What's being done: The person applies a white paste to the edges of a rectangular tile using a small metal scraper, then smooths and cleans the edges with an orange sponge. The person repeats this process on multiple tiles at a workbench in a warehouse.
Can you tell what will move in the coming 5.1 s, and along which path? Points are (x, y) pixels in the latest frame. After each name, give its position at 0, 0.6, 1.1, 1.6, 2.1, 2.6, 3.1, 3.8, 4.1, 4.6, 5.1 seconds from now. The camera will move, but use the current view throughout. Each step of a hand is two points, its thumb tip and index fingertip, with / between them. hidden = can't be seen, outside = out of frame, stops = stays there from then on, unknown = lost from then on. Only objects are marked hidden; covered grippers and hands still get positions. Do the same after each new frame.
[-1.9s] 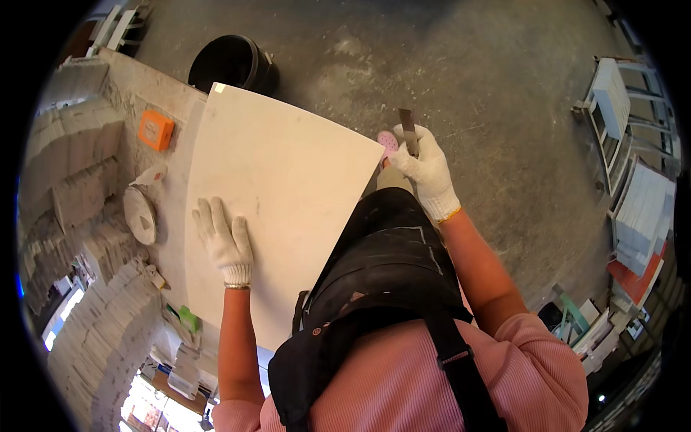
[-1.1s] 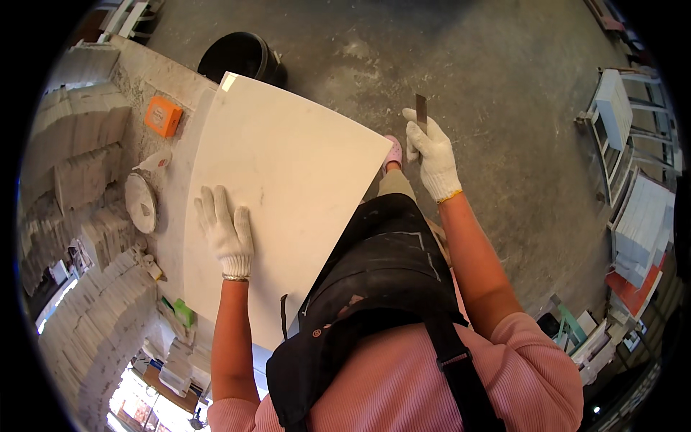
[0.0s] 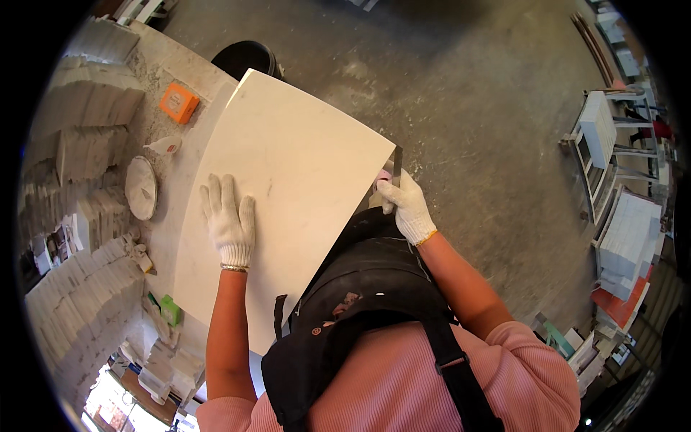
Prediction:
large white marble tile: (278, 198) (273, 195) (259, 203) (256, 209) (256, 201) (266, 213) (267, 210) (281, 215) (274, 214) (283, 203) (281, 203)
flat metal scraper blade: (397, 165) (435, 168) (447, 154) (411, 117) (285, 101) (320, 129) (317, 117) (349, 123) (340, 119) (428, 61) (432, 97)
left hand: (246, 199)/(226, 177) (384, 170)/(368, 128) (370, 210)/(371, 188) (245, 255)/(225, 244) (250, 257)/(225, 246) (229, 318)/(221, 331) (235, 344)/(248, 335) (248, 338)/(247, 342) (200, 319)/(200, 323) (187, 311)/(196, 308) (186, 309)/(196, 310)
right hand: (382, 179)/(379, 170) (439, 172)/(422, 167) (450, 164)/(435, 159) (414, 131)/(406, 129) (300, 99)/(300, 95) (330, 129)/(337, 140) (327, 117)/(332, 131) (357, 125)/(361, 136) (352, 125)/(353, 136) (432, 59)/(420, 67) (438, 103)/(427, 108)

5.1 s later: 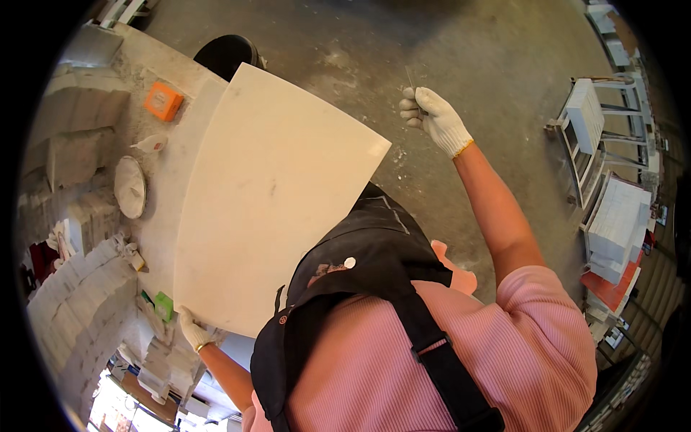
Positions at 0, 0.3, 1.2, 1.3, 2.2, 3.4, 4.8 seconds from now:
large white marble tile: (267, 194) (263, 196) (258, 204) (257, 205) (248, 249) (206, 281) (203, 272)
flat metal scraper blade: (411, 84) (392, 90) (319, 107) (314, 107) (236, 202) (211, 218) (210, 214)
narrow metal applicator blade: (133, 195) (133, 195) (133, 195) (133, 195) (133, 195) (133, 195) (162, 198)
round dish of white filler: (131, 187) (131, 187) (131, 187) (131, 187) (131, 187) (131, 187) (144, 200)
left hand: (180, 304)/(190, 305) (180, 304)/(191, 305) (185, 305)/(196, 304) (184, 307)/(196, 303) (248, 352)/(248, 339) (170, 308)/(163, 304) (152, 219)/(155, 217)
right hand: (417, 90)/(406, 96) (398, 96)/(388, 105) (328, 114)/(328, 122) (323, 113)/(325, 120) (246, 208)/(246, 200) (218, 221)/(217, 215) (217, 220)/(211, 213)

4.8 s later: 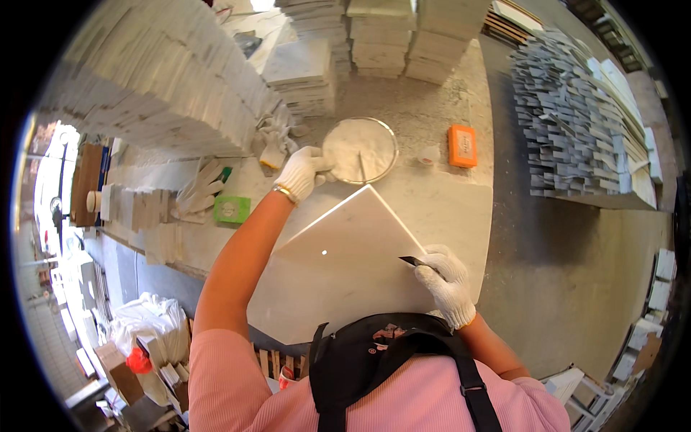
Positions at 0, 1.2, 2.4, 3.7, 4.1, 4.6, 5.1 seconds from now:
flat metal scraper blade: (416, 262) (483, 140) (460, 140) stops
narrow metal applicator blade: (361, 166) (362, 175) (361, 175) (373, 158) (383, 161) (385, 172) (386, 172)
left hand: (332, 161)/(332, 160) (323, 230)/(313, 226) (318, 233)/(309, 232) (324, 231)/(314, 228) stops
right hand: (417, 273)/(418, 263) (492, 154)/(489, 143) (367, 209)/(369, 204) (391, 157)/(385, 154) (412, 159)/(402, 155) (417, 171)/(407, 163) (419, 172)/(409, 162)

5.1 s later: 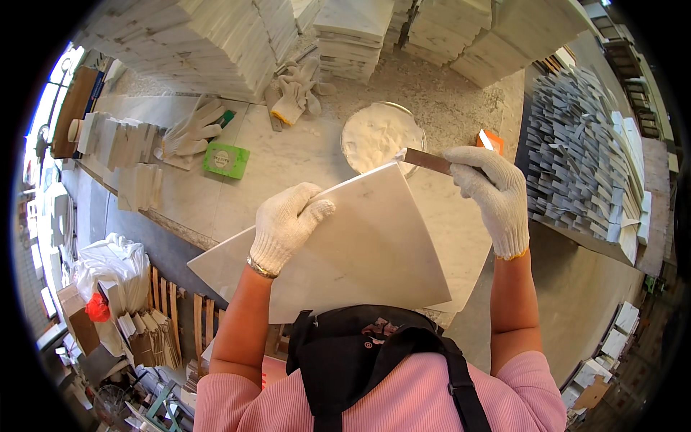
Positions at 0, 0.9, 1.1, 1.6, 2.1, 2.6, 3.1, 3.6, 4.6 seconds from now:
large white marble tile: (340, 251) (340, 250) (340, 250) (339, 250) (342, 251) (328, 258) (357, 238) (336, 261) (336, 253)
narrow metal applicator blade: (429, 162) (428, 159) (424, 165) (434, 172) (411, 163) (414, 170) stops
small translucent glue bottle: (457, 155) (457, 155) (457, 155) (457, 155) (457, 155) (446, 150) (460, 148) (463, 157) (443, 176)
right hand: (459, 171)/(450, 157) (461, 171)/(454, 158) (460, 178)/(452, 163) (468, 183)/(462, 172) (410, 167)/(413, 162) (437, 160)/(451, 146) (452, 153)/(452, 150) (456, 181)/(460, 147) (445, 196)/(433, 171)

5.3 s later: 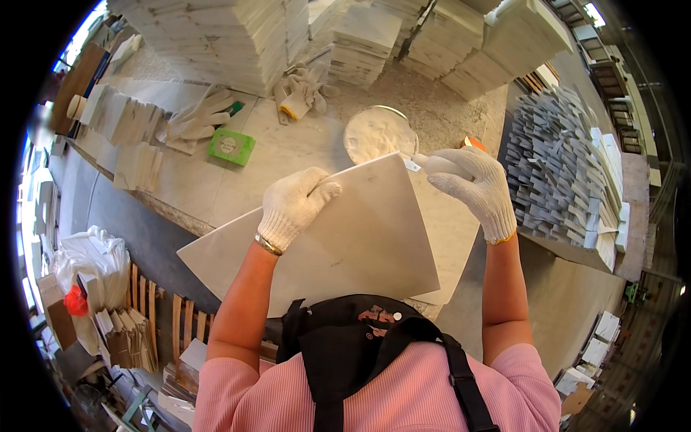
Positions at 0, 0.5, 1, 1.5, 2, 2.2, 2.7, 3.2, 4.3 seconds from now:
narrow metal applicator blade: (411, 165) (411, 165) (411, 165) (411, 165) (411, 165) (411, 165) (411, 163) (415, 150) (430, 155)
small translucent glue bottle: (436, 165) (436, 165) (437, 164) (466, 146) (435, 145) stops
right hand: (438, 180)/(434, 165) (437, 180)/(432, 164) (439, 178)/(437, 163) (466, 150)/(467, 141) (434, 153)/(439, 147) (446, 155)/(450, 149) (405, 163)/(407, 161) (427, 159)/(420, 154) (455, 171)/(448, 160)

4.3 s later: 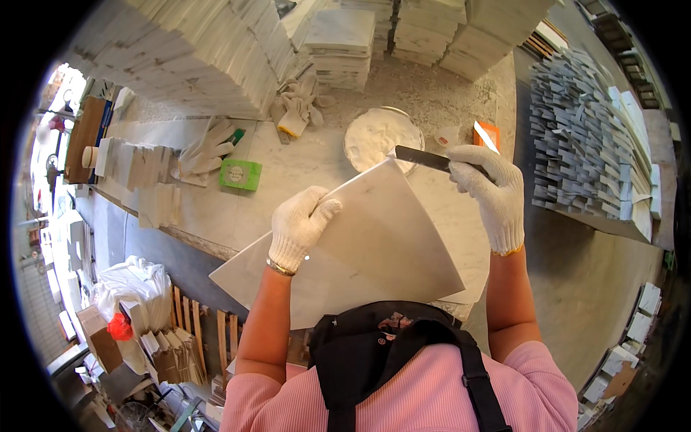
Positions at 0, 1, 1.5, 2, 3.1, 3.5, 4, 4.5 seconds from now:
narrow metal applicator blade: (422, 158) (423, 159) (431, 158) (411, 167) stops
small translucent glue bottle: (448, 136) (448, 136) (448, 136) (448, 136) (453, 153) (439, 164) stops
right hand: (459, 168)/(451, 156) (459, 169)/(453, 159) (466, 168)/(461, 157) (428, 165)/(428, 163) (449, 169)/(449, 147) (441, 180)/(436, 161) stops

